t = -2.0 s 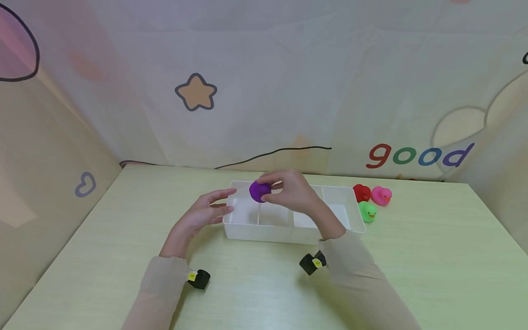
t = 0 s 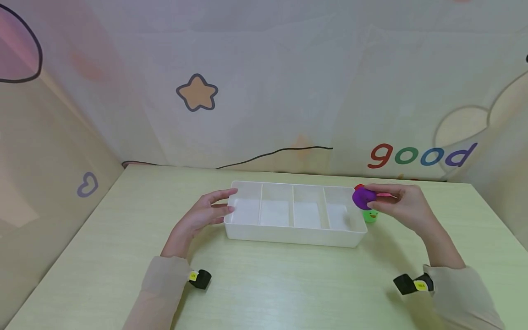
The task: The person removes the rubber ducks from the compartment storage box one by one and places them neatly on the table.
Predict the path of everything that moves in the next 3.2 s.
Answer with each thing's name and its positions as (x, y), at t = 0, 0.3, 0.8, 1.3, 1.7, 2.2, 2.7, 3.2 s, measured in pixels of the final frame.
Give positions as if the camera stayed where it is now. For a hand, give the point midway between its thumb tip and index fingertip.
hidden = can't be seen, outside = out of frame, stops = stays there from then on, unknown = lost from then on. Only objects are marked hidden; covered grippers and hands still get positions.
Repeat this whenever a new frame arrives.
purple rubber duck: (364, 197) (378, 199) (392, 204) (391, 210) (391, 213) stops
right hand: (364, 194) (377, 194) (389, 198) (388, 204) (386, 207) stops

